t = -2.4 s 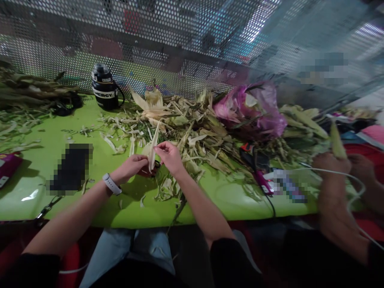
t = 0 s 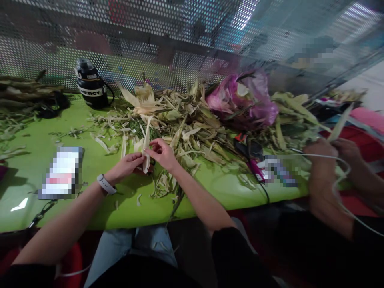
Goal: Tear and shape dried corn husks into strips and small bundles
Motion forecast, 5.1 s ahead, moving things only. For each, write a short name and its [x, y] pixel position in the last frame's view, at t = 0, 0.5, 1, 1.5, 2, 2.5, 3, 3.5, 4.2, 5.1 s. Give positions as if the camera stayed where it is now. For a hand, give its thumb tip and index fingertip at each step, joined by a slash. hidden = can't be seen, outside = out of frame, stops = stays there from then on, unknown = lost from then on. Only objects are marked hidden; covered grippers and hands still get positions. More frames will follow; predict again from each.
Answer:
left hand: [149, 158]/[150, 162] [144, 154]/[148, 158] [146, 158]/[145, 162] [146, 165]/[145, 168] [146, 168]/[146, 167] [146, 157]/[145, 162] [148, 166]/[148, 164] [152, 165]/[152, 159] [150, 163]/[152, 156] [146, 164]/[149, 162]

